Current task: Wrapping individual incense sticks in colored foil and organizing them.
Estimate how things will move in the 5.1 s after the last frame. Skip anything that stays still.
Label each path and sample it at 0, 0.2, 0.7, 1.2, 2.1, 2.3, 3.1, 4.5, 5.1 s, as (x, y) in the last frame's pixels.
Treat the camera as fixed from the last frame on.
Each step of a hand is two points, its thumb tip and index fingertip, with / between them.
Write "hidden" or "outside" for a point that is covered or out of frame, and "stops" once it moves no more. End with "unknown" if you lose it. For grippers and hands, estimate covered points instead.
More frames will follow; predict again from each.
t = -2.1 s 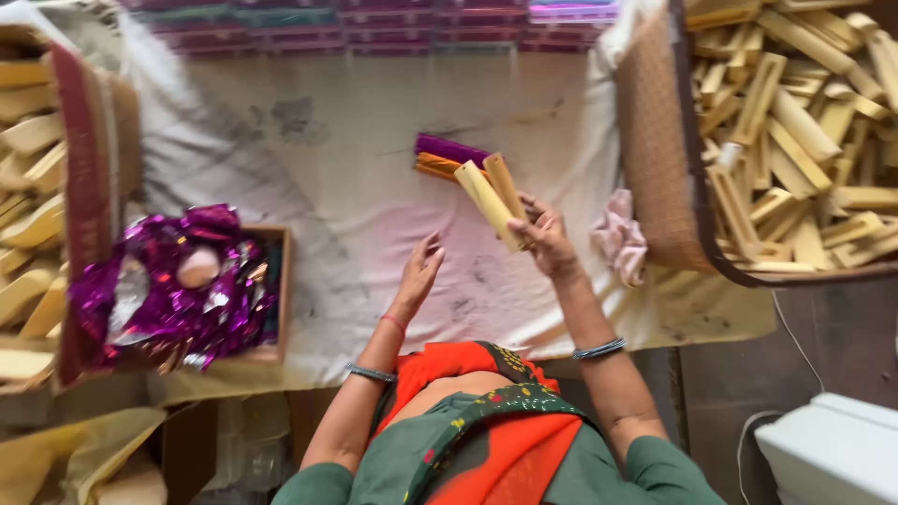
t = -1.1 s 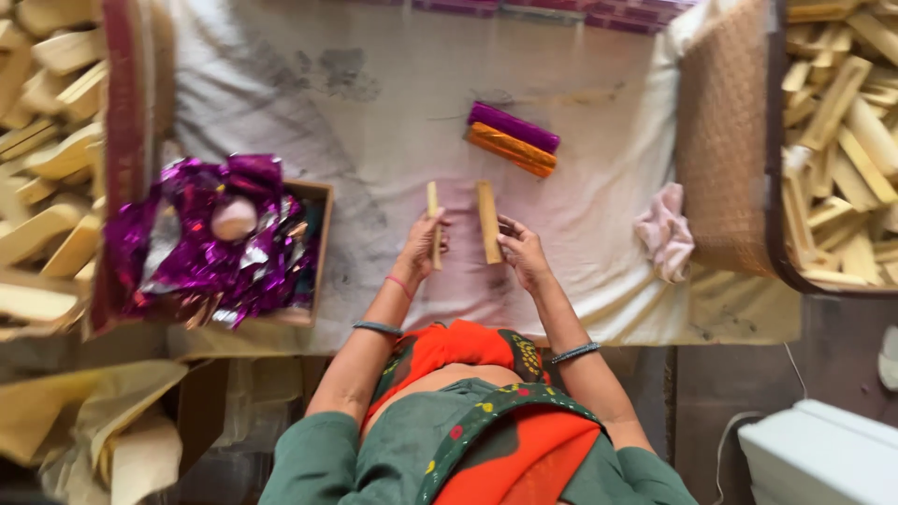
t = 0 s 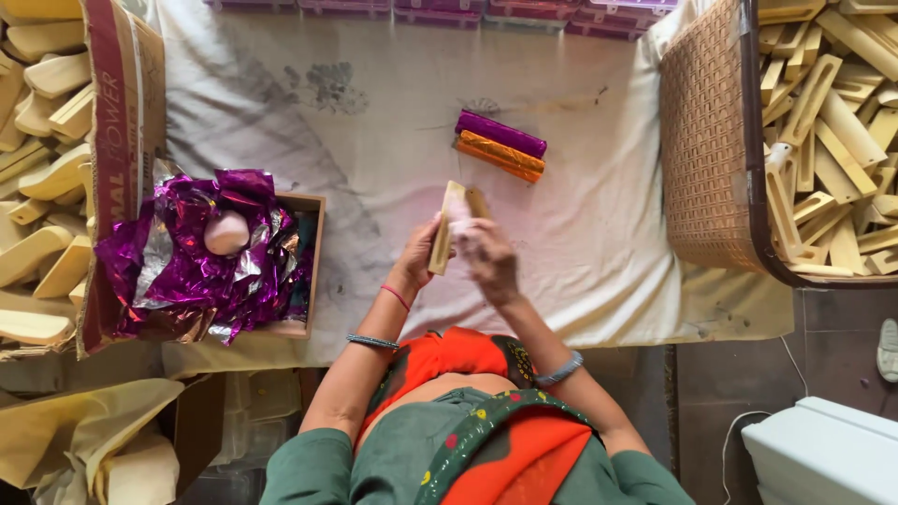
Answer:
pale slotted wooden holder: (446, 227) (447, 232) (444, 228) (442, 224) (448, 208) (437, 198) (443, 206) (446, 222) (442, 203)
pale pink wiping cloth: (464, 227) (457, 195) (456, 205) (459, 209) (457, 236) (446, 251) (454, 236) (452, 217) (444, 271)
left hand: (439, 215)/(454, 218) (441, 211)/(456, 218) (442, 215)/(454, 220) (443, 211)/(455, 218) (449, 208)/(456, 190) (437, 200)/(447, 187) (440, 201)/(453, 189) (440, 209)/(454, 204) (440, 219)/(437, 189)
right hand: (464, 242)/(466, 232) (460, 208)/(461, 192) (472, 212)/(464, 204) (469, 221)/(458, 220) (460, 247)/(452, 230) (443, 266)/(431, 255) (456, 204)/(460, 198) (457, 196)/(456, 189) (448, 245)/(450, 232)

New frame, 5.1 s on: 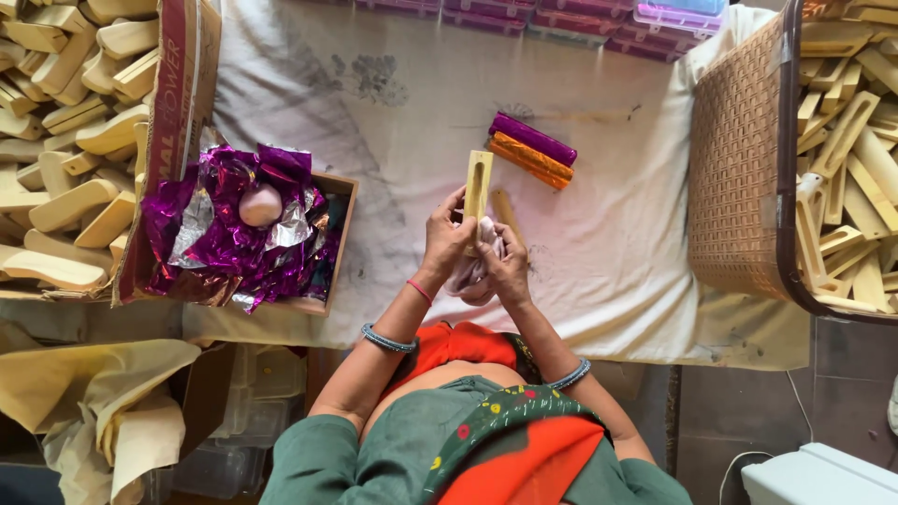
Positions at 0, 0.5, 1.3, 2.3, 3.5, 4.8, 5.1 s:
pale slotted wooden holder: (476, 199) (474, 193) (472, 197) (463, 224) (469, 217) (475, 233) (459, 201)
pale pink wiping cloth: (474, 264) (462, 278) (465, 277) (470, 292) (473, 288) (493, 177) (463, 219)
left hand: (472, 215)/(473, 186) (472, 188)/(468, 202) (474, 219)/(480, 195) (453, 194)/(442, 149) (449, 182)/(465, 163) (478, 208)/(490, 206) (447, 193)/(468, 187)
right hand: (478, 241)/(481, 228) (457, 260)/(463, 249) (474, 251)/(473, 248) (479, 265)/(474, 263) (484, 264)/(482, 260) (486, 198)/(488, 176) (452, 248)/(452, 228)

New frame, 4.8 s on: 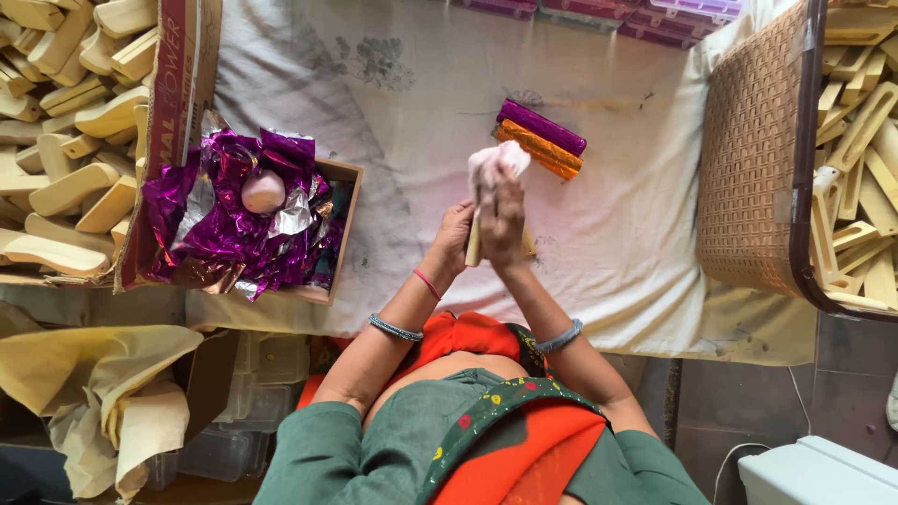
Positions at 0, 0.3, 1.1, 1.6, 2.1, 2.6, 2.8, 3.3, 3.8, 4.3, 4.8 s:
pale slotted wooden holder: (477, 224) (462, 190) (489, 194) (478, 208) (486, 204) (492, 206) (483, 204) (468, 186) (478, 208) (451, 192) (453, 183)
tan slotted wooden holder: (526, 238) (526, 238) (526, 238) (526, 238) (526, 238) (526, 238) (526, 238) (526, 238) (526, 238) (526, 238) (511, 211)
pale pink wiping cloth: (498, 168) (467, 210) (500, 193) (502, 180) (506, 247) (499, 194) (488, 228) (474, 245) (477, 227) (526, 240) (514, 243)
left hand: (481, 199)/(494, 197) (450, 183)/(472, 178) (475, 188)/(496, 186) (476, 188)/(493, 190) (465, 177)/(492, 173) (484, 196)/(501, 186) (468, 193)/(491, 188) (460, 181)/(466, 160) (465, 191)/(487, 195) (446, 191)/(450, 178) (496, 228)/(491, 217)
right hand: (490, 189)/(493, 166) (454, 240)/(455, 219) (484, 205)/(486, 176) (485, 199)/(498, 168) (512, 241)/(514, 224) (502, 194)/(505, 181) (483, 211)/(484, 199) (467, 241)/(465, 219) (479, 220)/(483, 203) (529, 222)/(540, 214) (505, 249)/(527, 232)

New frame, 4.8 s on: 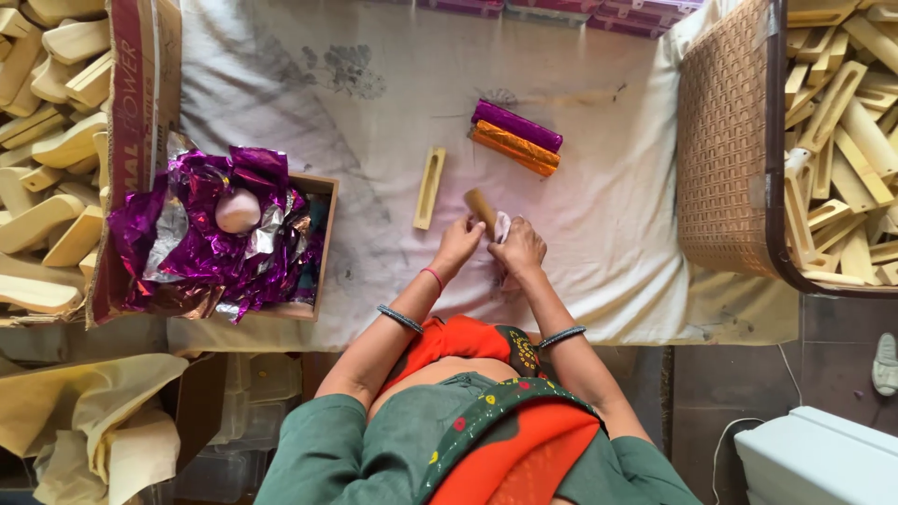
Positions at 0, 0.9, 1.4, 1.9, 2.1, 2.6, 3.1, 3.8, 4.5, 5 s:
tan slotted wooden holder: (483, 213) (464, 230) (462, 231) (455, 237) (454, 254) (452, 249) (442, 239) (440, 238) (430, 228) (433, 225)
pale pink wiping cloth: (501, 237) (479, 244) (514, 243) (512, 216) (475, 214) (464, 237) (457, 255) (451, 239) (520, 213) (477, 190)
left hand: (482, 222)/(476, 212) (472, 208)/(480, 216) (454, 194)/(477, 197) (455, 197)/(471, 193) (462, 203)/(479, 198) (459, 202)/(472, 190) (457, 209)/(468, 197) (448, 196)/(465, 190) (438, 178)/(472, 178) (450, 183)/(468, 174)
right hand: (492, 243)/(513, 225) (469, 248)/(480, 230) (527, 227)/(532, 221) (509, 234)/(513, 213) (480, 239)/(473, 219) (474, 253)/(461, 239) (467, 272)/(457, 256) (456, 264)/(453, 240) (519, 212)/(524, 204) (468, 219)/(470, 192)

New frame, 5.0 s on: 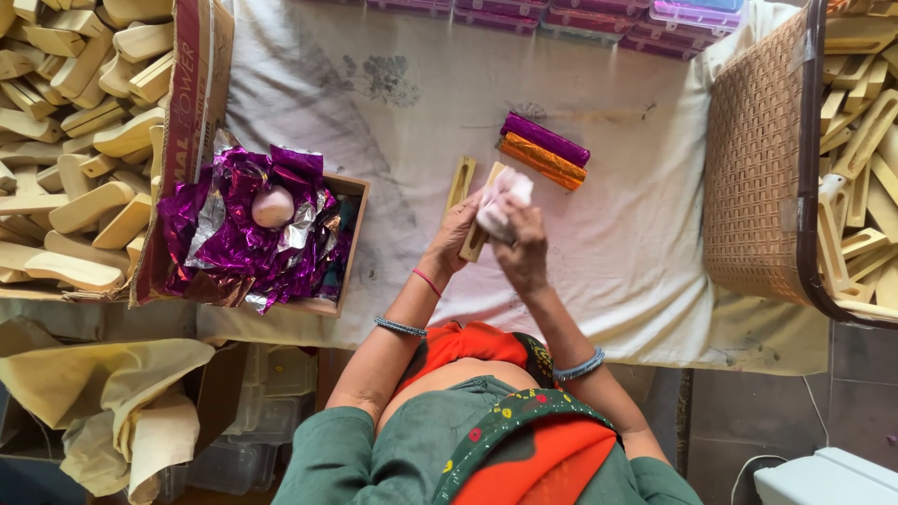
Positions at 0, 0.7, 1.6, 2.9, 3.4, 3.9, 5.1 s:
tan slotted wooden holder: (483, 213) (464, 202) (491, 193) (486, 194) (499, 201) (497, 216) (504, 246)
pale pink wiping cloth: (504, 203) (522, 245) (511, 258) (499, 243) (500, 234) (497, 240) (539, 212)
left hand: (477, 196)/(495, 188) (464, 193)/(461, 179) (496, 195)/(488, 180) (475, 193)/(490, 174) (486, 204)/(505, 204) (472, 201)/(504, 224) (488, 213)/(517, 222)
right hand: (494, 231)/(497, 205) (519, 248)/(521, 239) (517, 247)/(514, 233) (489, 261)/(496, 235) (494, 240)/(493, 221) (491, 259)/(487, 236) (531, 227)/(541, 205)

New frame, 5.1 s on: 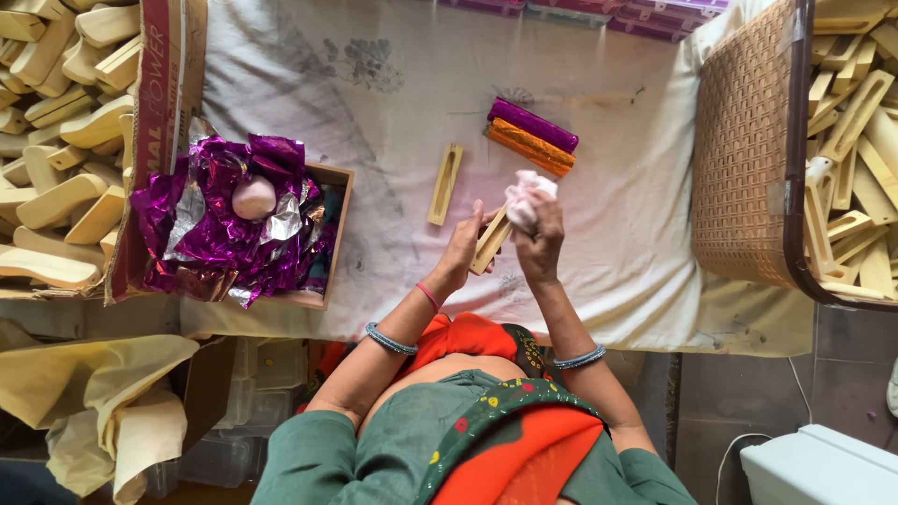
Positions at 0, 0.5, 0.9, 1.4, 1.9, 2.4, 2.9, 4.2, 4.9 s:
pale slotted wooden holder: (445, 184) (445, 184) (445, 184) (445, 184) (445, 184) (445, 184) (445, 184) (445, 184) (467, 229)
tan slotted wooden holder: (494, 236) (512, 231) (497, 231) (494, 208) (496, 223) (516, 227) (494, 210) (513, 246) (491, 221)
pale pink wiping cloth: (529, 201) (544, 199) (510, 218) (551, 212) (500, 197) (548, 194) (498, 221) (629, 232) (629, 232)
left hand: (477, 202)/(506, 210) (510, 249)/(513, 216) (494, 253)/(499, 209) (491, 225)/(495, 201) (483, 218)/(490, 228) (505, 229)/(515, 243) (472, 210)/(494, 223) (492, 259)/(482, 234) (435, 236)/(430, 200)
right hand: (521, 215)/(531, 193) (534, 217)/(536, 198) (507, 241)/(500, 228) (549, 218)/(541, 206) (489, 226)/(490, 207) (548, 176)/(545, 178) (489, 239)/(497, 219) (505, 251)/(504, 240) (503, 241)/(504, 219)

